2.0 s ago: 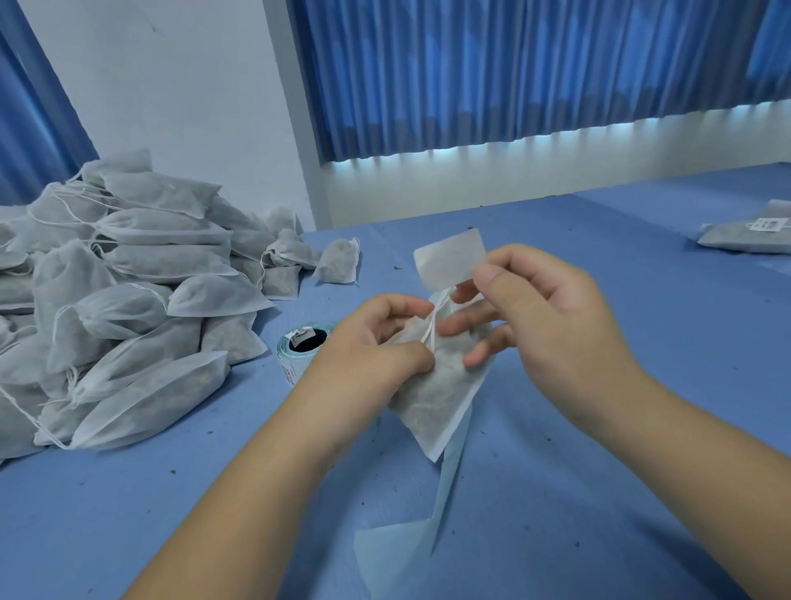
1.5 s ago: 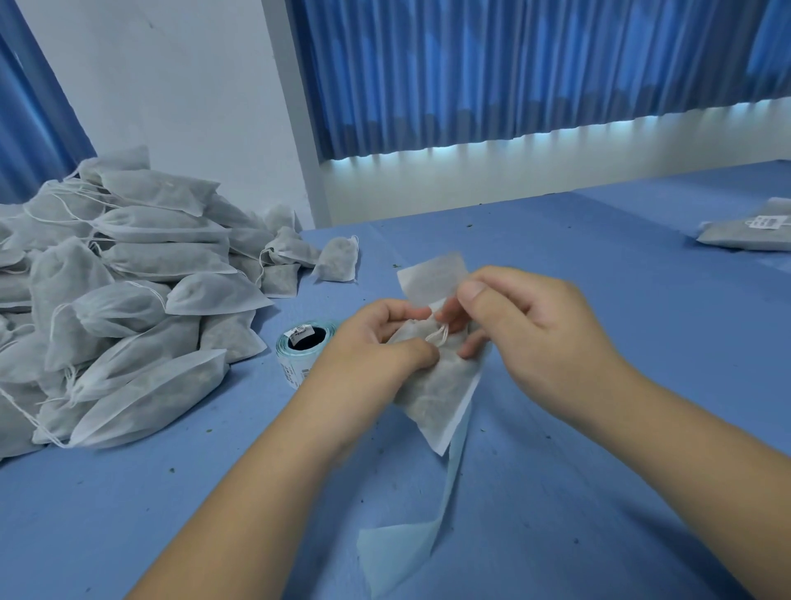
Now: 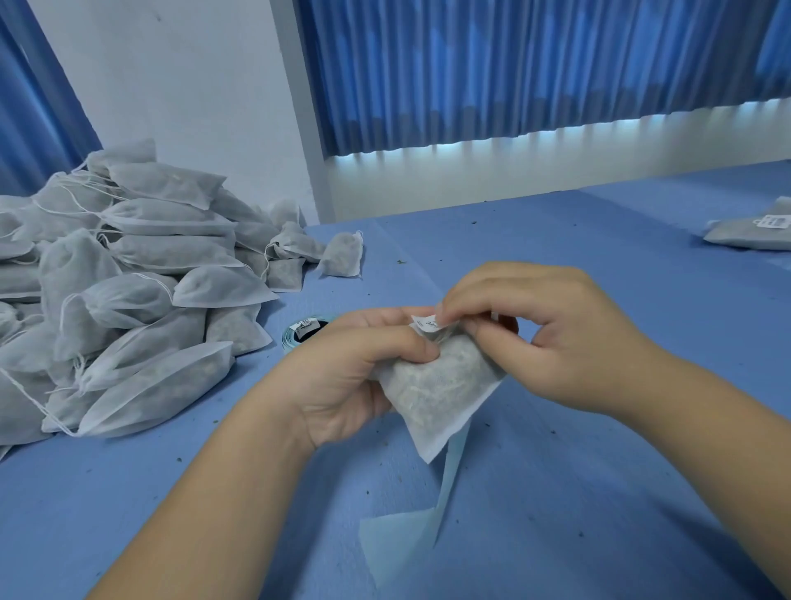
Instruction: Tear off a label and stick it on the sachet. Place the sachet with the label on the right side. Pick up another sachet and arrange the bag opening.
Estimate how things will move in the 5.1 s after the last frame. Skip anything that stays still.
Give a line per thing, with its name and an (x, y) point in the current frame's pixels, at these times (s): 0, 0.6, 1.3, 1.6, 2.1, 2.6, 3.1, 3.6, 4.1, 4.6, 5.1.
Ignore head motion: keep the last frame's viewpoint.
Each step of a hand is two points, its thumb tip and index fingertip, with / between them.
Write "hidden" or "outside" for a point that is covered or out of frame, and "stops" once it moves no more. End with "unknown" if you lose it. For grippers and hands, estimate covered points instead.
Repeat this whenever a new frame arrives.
white drawstring sachet: (441, 381) (437, 368) (453, 344) (468, 331) (507, 265) (739, 256) (713, 256) stops
white drawstring sachet: (342, 254) (342, 254) (342, 254) (342, 254) (342, 254) (342, 254) (342, 254) (342, 254) (333, 252) (330, 245) (359, 335)
white barcode label: (429, 324) (437, 345) (443, 342) (453, 319) (500, 254) (619, 250) (710, 246) stops
left hand: (436, 358)/(474, 328) (442, 337)/(462, 318) (438, 296)/(437, 335) (465, 327)/(459, 315) (416, 301)/(440, 316) (427, 321)/(441, 317) (295, 270)/(310, 261) (237, 304)/(246, 300) (255, 285)/(264, 277) (258, 268)/(259, 250) (380, 269)/(378, 261)
right hand: (469, 316)/(439, 321) (483, 340)/(432, 345) (436, 334)/(430, 314) (456, 286)/(443, 307) (491, 280)/(473, 277) (698, 257)/(689, 257) (420, 251)/(415, 257) (304, 274)/(308, 276) (310, 266)/(325, 259) (334, 271)/(323, 258) (369, 384)/(339, 344)

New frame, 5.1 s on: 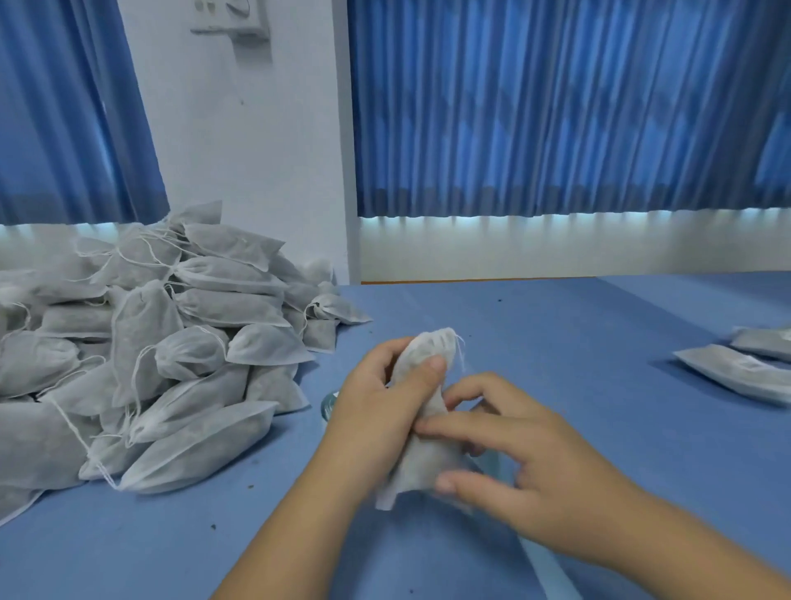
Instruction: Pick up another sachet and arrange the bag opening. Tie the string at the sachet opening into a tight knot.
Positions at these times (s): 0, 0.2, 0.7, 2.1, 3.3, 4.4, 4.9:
white drawstring sachet: (420, 421) (438, 455) (446, 445) (425, 547) (429, 582) (437, 548) (431, 542)
left hand: (444, 357)/(439, 347) (471, 389)/(468, 377) (437, 411)/(482, 400) (508, 412)/(520, 441) (513, 432)/(501, 477) (503, 392)/(505, 427) (509, 403)/(499, 426)
right hand: (437, 477)/(407, 431) (485, 387)/(502, 331) (512, 381)/(501, 409) (513, 421)/(515, 441) (518, 451)/(505, 463) (506, 412)/(524, 397) (511, 418)/(503, 429)

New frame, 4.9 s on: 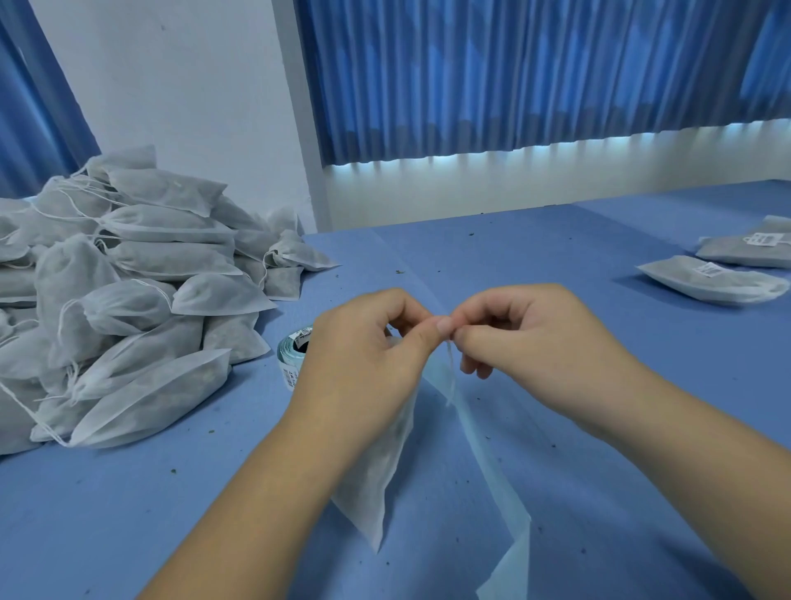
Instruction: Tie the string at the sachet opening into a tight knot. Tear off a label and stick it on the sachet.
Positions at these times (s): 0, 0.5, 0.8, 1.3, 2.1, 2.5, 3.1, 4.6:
white drawstring sachet: (373, 458) (386, 473) (394, 474) (392, 471) (359, 460) (342, 456) (382, 464) (385, 455)
left hand: (449, 319)/(439, 342) (445, 310)/(425, 358) (450, 313)/(436, 354) (450, 308)/(436, 354) (441, 318)/(425, 347) (420, 327)/(404, 352) (418, 409)/(424, 417) (386, 388)/(420, 389)
right hand: (453, 333)/(442, 344) (437, 331)/(441, 354) (446, 328)/(453, 336) (438, 329)/(441, 344) (494, 287)/(496, 297) (492, 307)/(496, 316) (514, 281)/(528, 291) (441, 419)/(454, 426)

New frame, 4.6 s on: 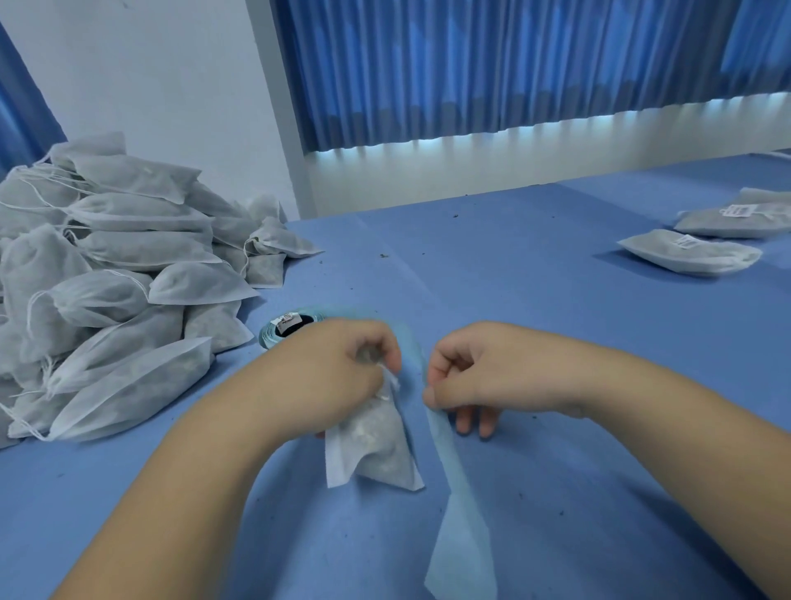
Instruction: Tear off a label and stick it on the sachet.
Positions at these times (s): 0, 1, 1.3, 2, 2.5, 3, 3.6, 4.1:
white drawstring sachet: (368, 433) (375, 435) (351, 448) (312, 446) (321, 435) (325, 441) (308, 428) (320, 411)
white barcode label: hidden (421, 374) (416, 386) (385, 391) (388, 372) (405, 367) (424, 362) (418, 351)
roll of barcode labels with blue backing: (289, 332) (289, 332) (293, 339) (361, 309) (355, 301) stops
left hand: (368, 368)/(401, 367) (417, 391)/(390, 400) (413, 408)/(383, 417) (377, 415)/(355, 421) (394, 397)/(382, 402) (386, 389)/(396, 395) (372, 393)/(366, 405) (345, 359)/(358, 376)
right hand: (423, 396)/(436, 402) (416, 351)/(425, 343) (340, 334)/(296, 329) (366, 313)/(381, 300) (387, 385)/(398, 392) (388, 385)/(395, 404) (443, 358)/(444, 377) (438, 346)/(436, 360)

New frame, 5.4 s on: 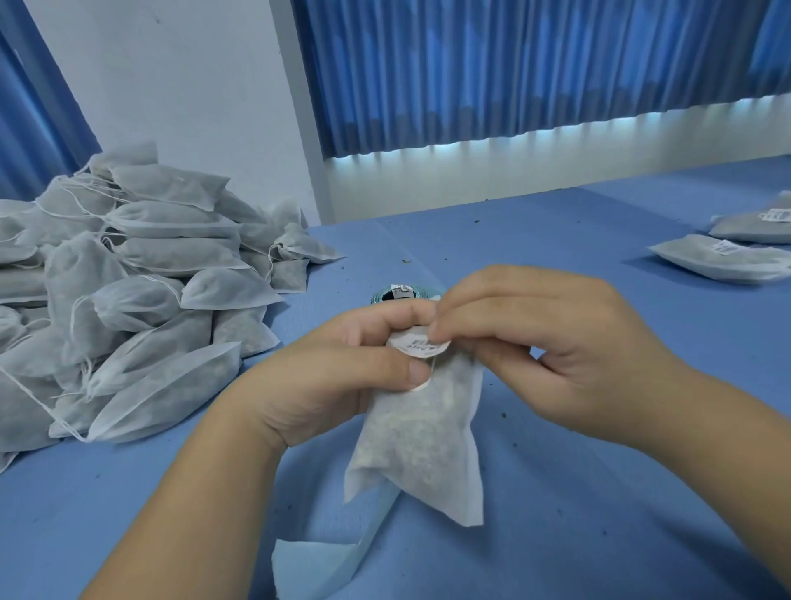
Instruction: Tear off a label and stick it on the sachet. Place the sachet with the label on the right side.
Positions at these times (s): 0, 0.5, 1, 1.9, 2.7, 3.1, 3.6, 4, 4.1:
white drawstring sachet: (420, 421) (421, 415) (441, 351) (467, 347) (598, 194) (633, 238) stops
white barcode label: (418, 341) (426, 349) (426, 315) (481, 314) (630, 167) (636, 219) stops
left hand: (426, 377)/(471, 337) (424, 374)/(473, 329) (422, 328)/(438, 243) (459, 332)/(464, 314) (386, 296)/(392, 293) (320, 295)/(327, 294) (231, 302)/(235, 296) unknown
right hand: (463, 320)/(430, 329) (469, 331)/(426, 345) (445, 288)/(451, 263) (464, 286)/(447, 332) (580, 196)/(584, 190) (473, 242)/(470, 241) (242, 279)/(259, 287) unknown

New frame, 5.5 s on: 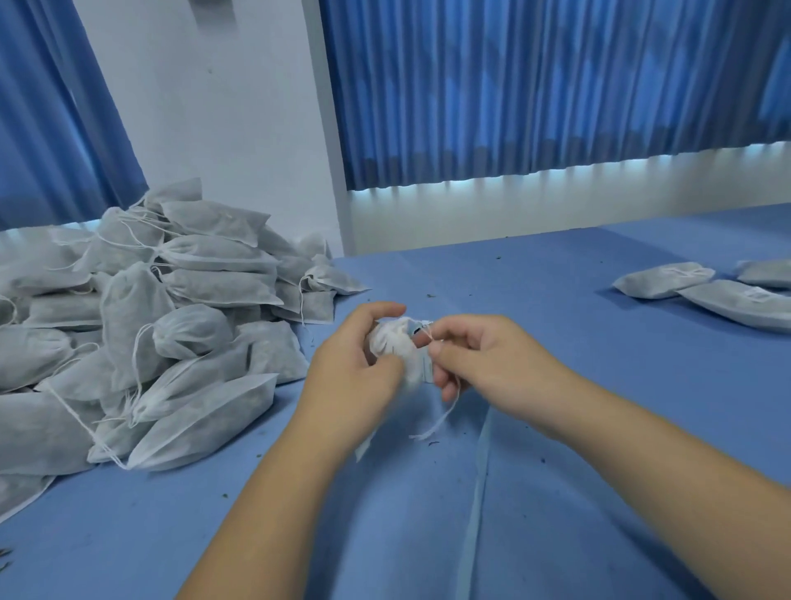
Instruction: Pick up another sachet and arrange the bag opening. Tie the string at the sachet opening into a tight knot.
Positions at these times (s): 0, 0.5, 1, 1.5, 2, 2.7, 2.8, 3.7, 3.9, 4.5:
white drawstring sachet: (388, 365) (402, 410) (399, 450) (419, 371) (410, 485) (404, 487) (402, 487) (382, 476) (382, 478) (373, 484)
left hand: (391, 361)/(415, 315) (450, 346)/(427, 392) (437, 316)/(454, 361) (458, 360)/(458, 388) (425, 333)/(427, 361) (435, 349)/(426, 380) (435, 350)/(425, 383) (453, 370)/(441, 370) (444, 356)/(438, 371) (441, 356)/(428, 381)
right hand: (428, 346)/(414, 357) (452, 329)/(455, 350) (450, 313)/(454, 330) (454, 331)/(455, 348) (459, 327)/(451, 323) (443, 362)/(443, 371) (445, 367)/(443, 377) (459, 367)/(455, 378) (438, 360)/(447, 349) (446, 362)/(431, 369)

